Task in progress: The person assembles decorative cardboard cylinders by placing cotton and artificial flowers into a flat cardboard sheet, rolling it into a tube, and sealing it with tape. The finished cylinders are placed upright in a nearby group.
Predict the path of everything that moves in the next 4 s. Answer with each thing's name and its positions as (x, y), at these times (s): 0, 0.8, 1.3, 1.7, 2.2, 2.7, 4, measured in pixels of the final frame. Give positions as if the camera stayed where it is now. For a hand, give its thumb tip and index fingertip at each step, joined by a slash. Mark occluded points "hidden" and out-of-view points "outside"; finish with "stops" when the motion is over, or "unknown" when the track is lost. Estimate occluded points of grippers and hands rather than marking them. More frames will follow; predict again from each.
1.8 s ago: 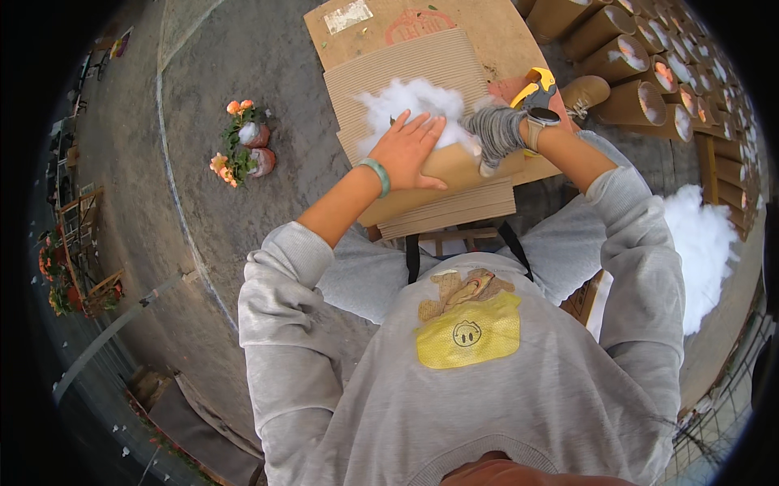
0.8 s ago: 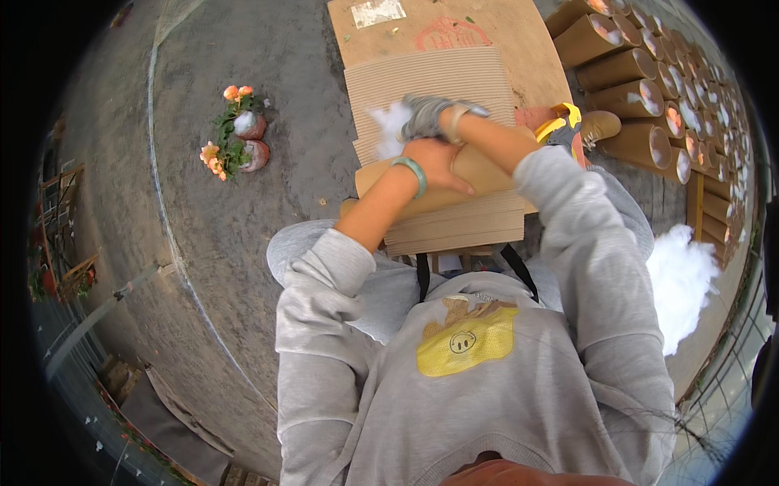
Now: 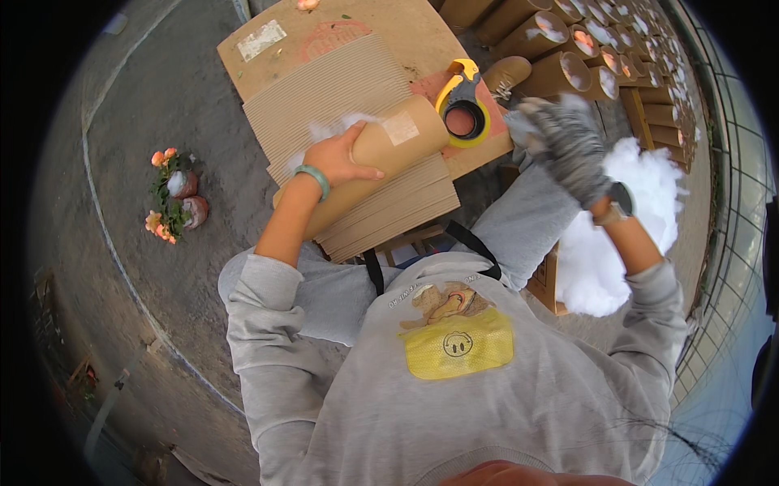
yellow tape dispenser: (461, 106) (461, 106) (461, 106) (464, 94) (446, 73) (415, 163) (462, 129)
corrugated cardboard wrapper: (363, 163) (353, 176) (349, 186) (355, 172) (333, 147) (324, 146) (334, 157)
left hand: (380, 178)/(362, 125) (312, 157)/(294, 149) (362, 168)/(342, 141) (380, 176)/(361, 132) (359, 154)/(337, 111) (353, 153)/(338, 104) (361, 139)/(348, 103)
right hand: (549, 152)/(534, 119) (359, 114)/(376, 110) (366, 130)/(375, 122) (432, 120)/(435, 110) (463, 72)/(445, 80) (430, 197)/(425, 174) (436, 168)/(458, 146)

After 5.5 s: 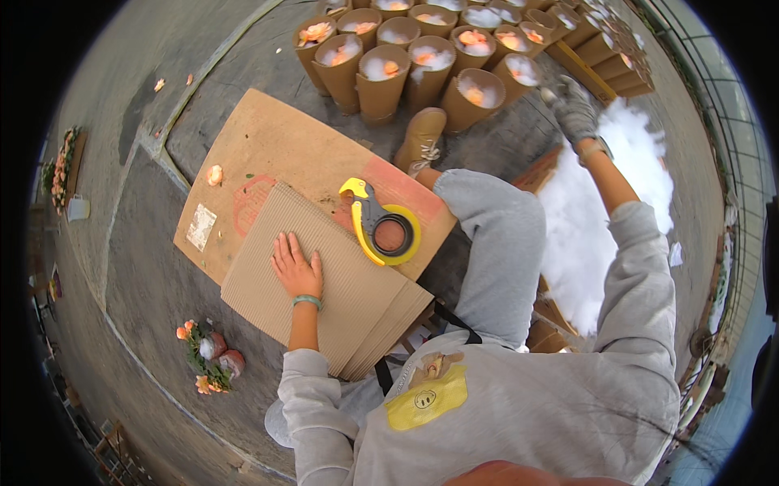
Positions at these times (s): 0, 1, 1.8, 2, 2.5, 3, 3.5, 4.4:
white cotton wad: hidden hidden (361, 236) (310, 309) (334, 294) (305, 320) (315, 304) (328, 298)
left hand: (313, 254)/(289, 235) (302, 291)/(273, 284) (304, 325)/(267, 314) (296, 330)/(255, 322) (324, 289)/(303, 251) (335, 321)/(328, 308) (338, 313)/(313, 297) (292, 282)/(273, 262)
right hand: (542, 91)/(560, 78) (642, 190)/(649, 183) (366, 186)/(357, 185) (311, 304)/(314, 292) (392, 208)/(373, 184) (686, 167)/(684, 149) (336, 317)/(313, 297) (293, 256)/(272, 242)

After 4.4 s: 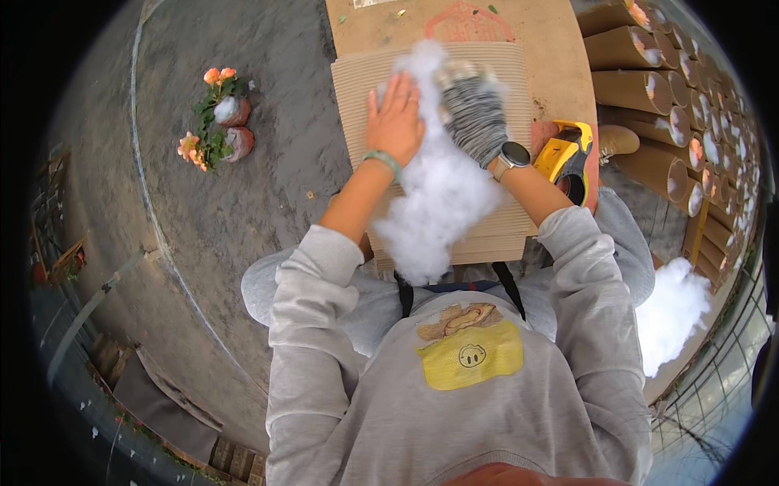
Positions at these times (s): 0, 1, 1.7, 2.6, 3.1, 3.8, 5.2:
yellow tape dispenser: (564, 164) (564, 164) (564, 164) (564, 164) (564, 164) (564, 164) (570, 209)
potted plant with pale peach flowers: (222, 146) (222, 146) (221, 146) (480, 102) (448, 169) (472, 180) (470, 145)
white cotton wad: (436, 170) (425, 156) stops
left hand: (409, 121)/(412, 87) (288, 135)/(275, 116) (251, 140)/(238, 150) (491, 222)/(516, 194) (515, 231)/(542, 200) (489, 192)/(514, 139) (487, 162)/(487, 114)
right hand: (445, 104)/(442, 74) (559, 177)/(552, 146) (392, 192)/(408, 171) (623, 139)/(582, 93) (511, 128)/(500, 131) (522, 200)/(526, 180) (538, 230)/(569, 212)

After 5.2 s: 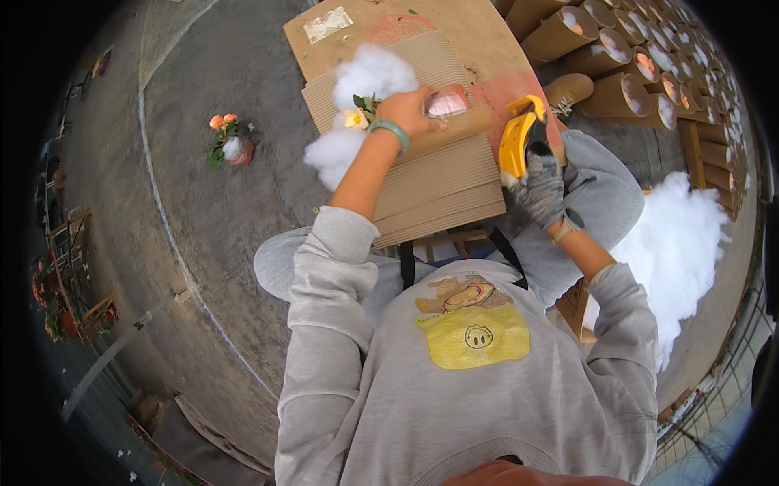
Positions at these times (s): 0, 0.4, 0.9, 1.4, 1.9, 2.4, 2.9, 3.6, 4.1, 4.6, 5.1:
yellow tape dispenser: (523, 141) (520, 115) stops
corrugated cardboard wrapper: (402, 122) (384, 123) (377, 123) (388, 128) (399, 176) (407, 159) (406, 170) (394, 154) (393, 145) (393, 155) (385, 132)
potted plant with pale peach flowers: (408, 109) (390, 123) (384, 126) (395, 156) (415, 175) hidden hidden hidden hidden hidden hidden
white cotton wad: (363, 103) (368, 97) (365, 85) (380, 111) (389, 131) (385, 119) (418, 132) hidden hidden hidden hidden
small white cotton tuft: (331, 156) (321, 173) (220, 98) hidden hidden hidden hidden hidden hidden hidden hidden
left hand: (441, 129)/(431, 93) (385, 161)/(371, 132) (220, 91)/(221, 82) (545, 187)/(556, 138) (404, 165)/(393, 178) (412, 116)/(405, 102) (413, 120)/(411, 103) (383, 109)/(393, 135) (332, 121)/(318, 125) (421, 151)/(407, 118) (409, 148)/(398, 105)
right hand: (506, 175)/(527, 147) (447, 148)/(425, 103) (436, 137)/(416, 113) (447, 183)/(429, 144) (470, 198)/(445, 152) (448, 148)/(442, 129) (449, 169)/(450, 144) (431, 129)/(444, 110) (417, 97)/(429, 95) (418, 122)/(426, 111) (481, 143)/(508, 124)

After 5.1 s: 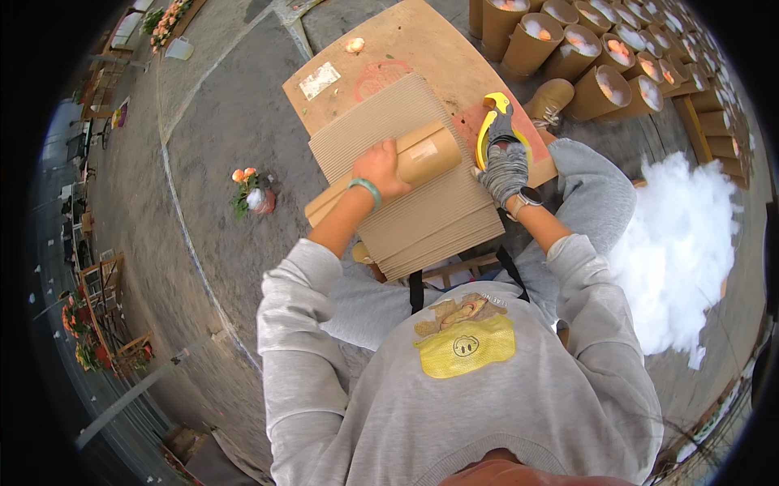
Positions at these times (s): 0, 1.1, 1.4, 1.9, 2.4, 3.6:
yellow tape dispenser: (500, 134) (439, 123) (463, 217) (486, 135) (482, 146) (482, 146)
corrugated cardboard wrapper: (385, 174) (405, 216) (399, 176) (400, 187) (603, 96) (641, 113)
left hand: (407, 186)/(391, 148) (431, 229)/(431, 182) (422, 183)/(404, 135) (406, 157)/(406, 143) (450, 113)/(432, 100) (410, 159)/(393, 133)
right hand: (475, 169)/(497, 147) (454, 111)/(434, 117) (464, 236)/(462, 225) (483, 176)/(495, 155) (665, 143)/(666, 121) (657, 190)/(691, 202)

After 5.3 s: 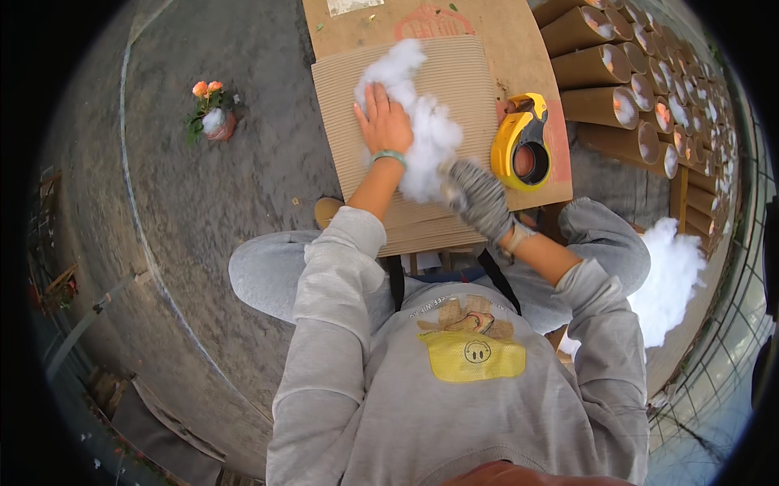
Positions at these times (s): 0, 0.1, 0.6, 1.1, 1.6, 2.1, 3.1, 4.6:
potted plant with orange flowers: (214, 114) (214, 114) (214, 114) (214, 114) (214, 114) (224, 124) (430, 122) (450, 152)
left hand: (401, 114)/(392, 107) (404, 121)/(392, 113) (419, 137)/(397, 108) (423, 110)/(415, 75) (263, 137)/(238, 159) (236, 128)/(234, 134) (445, 219)/(459, 196) (472, 188)/(490, 124)
right hand: (433, 195)/(429, 167) (433, 153)/(432, 131) (441, 60)/(447, 47) (455, 54)/(460, 32) (460, 66)/(458, 46) (478, 47)/(476, 35) (497, 89)/(478, 95) (486, 192)/(490, 178)

